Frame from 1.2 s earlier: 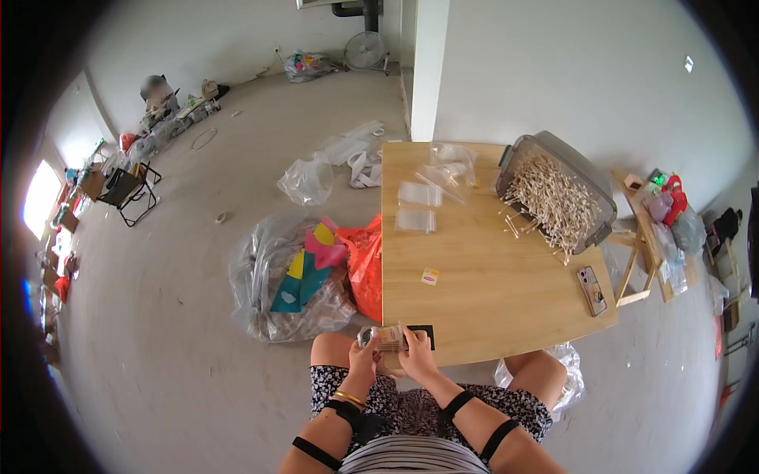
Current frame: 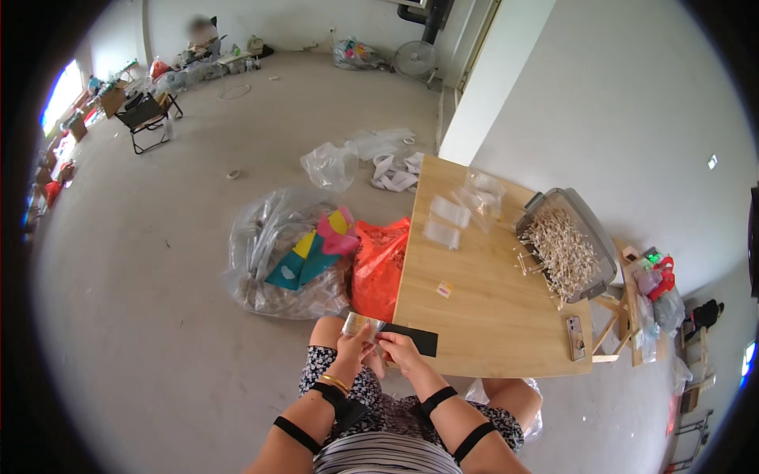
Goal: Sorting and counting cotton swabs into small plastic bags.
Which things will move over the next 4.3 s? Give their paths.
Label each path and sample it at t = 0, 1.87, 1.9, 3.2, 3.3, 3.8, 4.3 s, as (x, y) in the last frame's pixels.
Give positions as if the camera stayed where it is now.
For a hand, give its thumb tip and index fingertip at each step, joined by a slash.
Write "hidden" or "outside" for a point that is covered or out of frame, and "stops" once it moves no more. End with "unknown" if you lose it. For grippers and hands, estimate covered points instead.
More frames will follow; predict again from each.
small clear bag of cotton swabs: (361, 327) (485, 380) (486, 382) (421, 352) (419, 352) (431, 364) (478, 385)
left hand: (368, 325)/(366, 325) (485, 369)/(486, 362) (490, 368)/(492, 361) (431, 348)/(420, 346) (429, 347)/(418, 345) (438, 368)/(434, 356) (476, 406)/(478, 386)
right hand: (377, 340)/(372, 336) (509, 373)/(512, 367) (511, 372)/(514, 367) (426, 349)/(432, 353) (425, 348)/(430, 353) (445, 349)/(447, 345) (501, 375)/(496, 374)

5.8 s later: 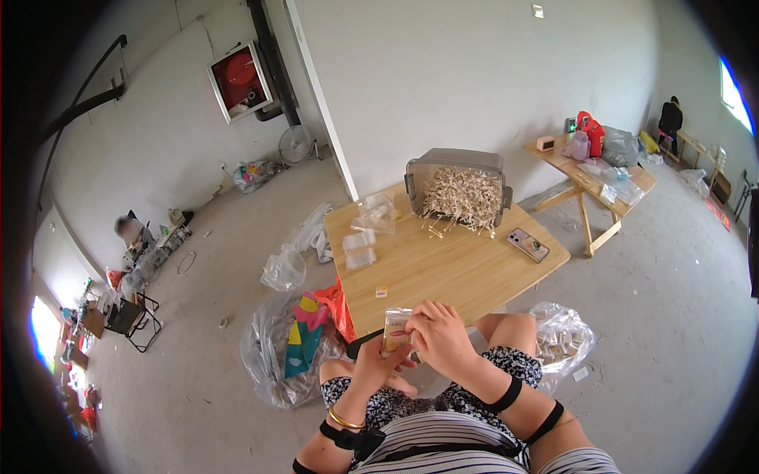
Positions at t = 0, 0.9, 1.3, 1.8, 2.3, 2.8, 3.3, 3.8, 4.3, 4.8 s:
small clear bag of cotton swabs: (396, 332) (398, 329) (392, 326) (403, 341) (398, 348) (438, 341) (583, 308) (579, 325) hidden hidden
left hand: (408, 347)/(408, 344) (411, 346)/(409, 343) (405, 338)/(406, 331) (397, 337)/(394, 326) (378, 335)/(371, 339) (404, 341)/(401, 340) (395, 335)/(392, 332) (389, 331)/(386, 328) (380, 330)/(378, 325) (435, 470)/(486, 450)
right hand: (416, 331)/(412, 327) (419, 329)/(411, 325) (422, 313)/(422, 296) (409, 328)/(408, 325) (406, 337)/(416, 331) (449, 330)/(453, 325) (593, 313)/(589, 317) (593, 317)/(586, 328) (570, 326)/(574, 332) (553, 332)/(559, 334)

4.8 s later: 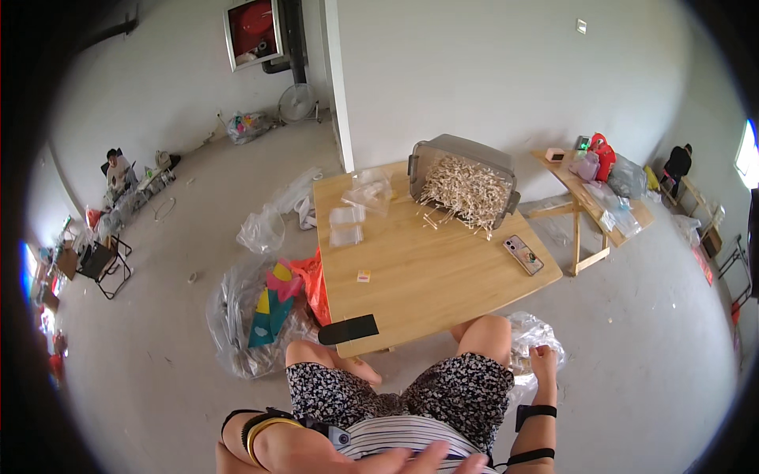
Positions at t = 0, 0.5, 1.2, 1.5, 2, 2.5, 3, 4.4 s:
empty small clear zip bag: hidden hidden hidden hidden (342, 243) (331, 271) (365, 300) (356, 332)
left hand: outside outside (361, 304)/(346, 279) (358, 266)/(347, 247) (352, 247)/(349, 244) (322, 278)/(321, 277) (354, 314)/(355, 316) (370, 350)/(358, 313)
right hand: (531, 348)/(536, 351) (529, 345)/(534, 348) (432, 298)/(441, 285) (425, 300)/(436, 283) (424, 301)/(435, 285) (425, 297)/(435, 281) (361, 313)/(363, 310) (367, 332)/(370, 334)

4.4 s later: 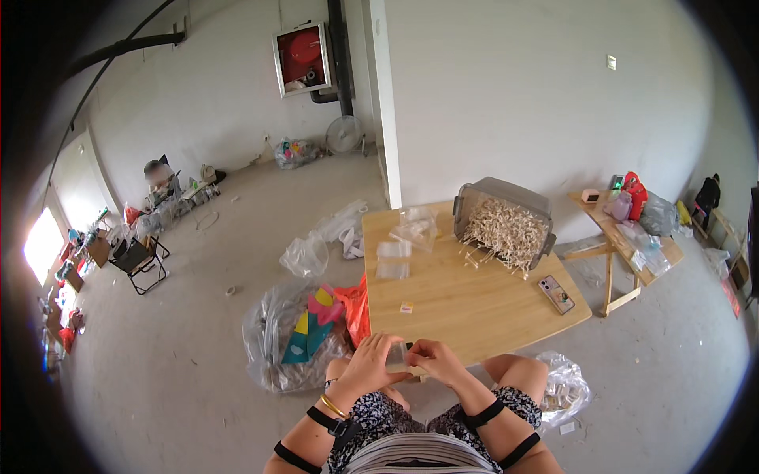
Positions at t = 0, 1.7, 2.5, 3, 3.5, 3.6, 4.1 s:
empty small clear zip bag: (397, 355) hidden (364, 357) stops
small bunch of cotton swabs: hidden hidden hidden (471, 241) (474, 268) (474, 278) (465, 291)
left hand: (410, 373)/(403, 338) (405, 358)/(389, 333) (428, 347)/(425, 327) stops
right hand: (408, 357)/(410, 359) (431, 378)/(429, 382) (488, 263)/(490, 261) (475, 242)/(469, 236) (475, 268)/(474, 265) (475, 277)/(474, 273) (496, 304)/(502, 295)

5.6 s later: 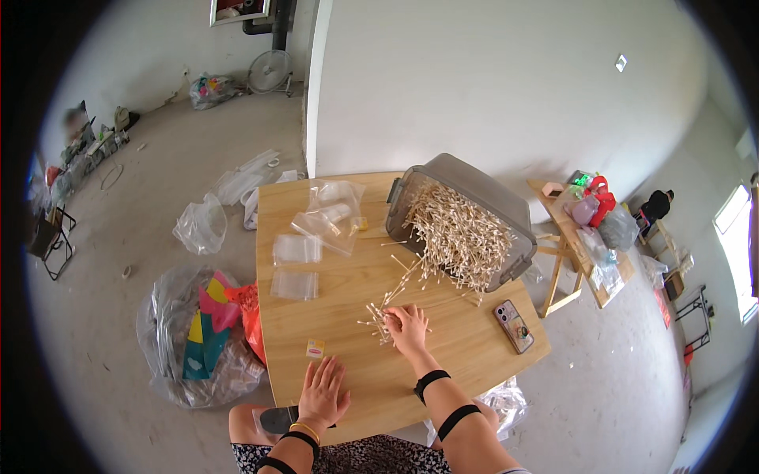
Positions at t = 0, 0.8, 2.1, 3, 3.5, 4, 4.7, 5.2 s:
small bunch of cotton swabs: (384, 321) (355, 362) (374, 368) (381, 367) (374, 377) (372, 375) (374, 376) (367, 377)
left hand: (348, 394)/(343, 367) (352, 392)/(341, 367) (374, 383)/(369, 350) (357, 372)/(363, 353) (361, 388)/(363, 363) (364, 389)/(360, 358) (364, 388)/(361, 361) (363, 392)/(355, 356)
right hand: (388, 318)/(387, 311) (363, 357)/(362, 349) (383, 379)/(388, 359) (407, 372)/(403, 365) (384, 352)/(382, 348) (373, 398)/(388, 393) (407, 350)/(411, 350) (390, 362)/(384, 359)

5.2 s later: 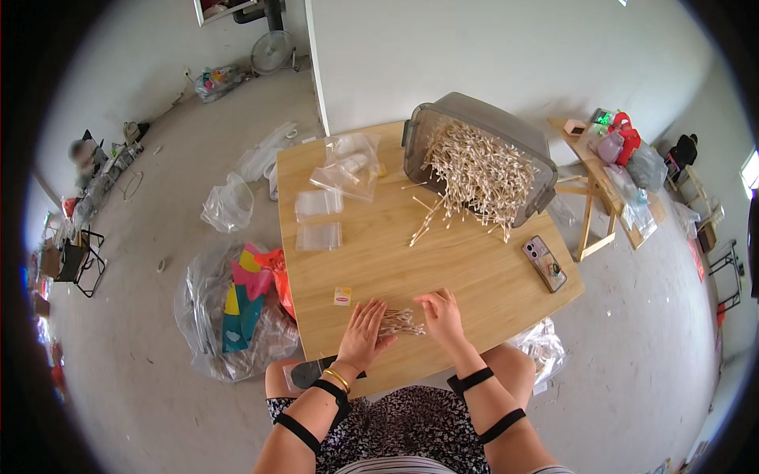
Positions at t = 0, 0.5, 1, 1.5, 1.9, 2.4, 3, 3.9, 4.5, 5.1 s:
left hand: (396, 339)/(385, 302) (377, 345)/(373, 340) (371, 344)/(370, 333) (394, 343)/(389, 309) (389, 339)/(386, 312) (386, 337)/(385, 312) (389, 339)/(386, 309) (387, 339)/(387, 309) (389, 337)/(391, 315) (394, 340)/(399, 316)
right hand: (422, 305)/(416, 302) (421, 331)/(420, 322) (418, 336)/(417, 319) (414, 331)/(420, 310) (411, 322)/(409, 303) (415, 327)/(418, 316) (416, 328)/(419, 325) (442, 312)/(443, 310) (437, 314)/(436, 311) (416, 302)/(413, 300)

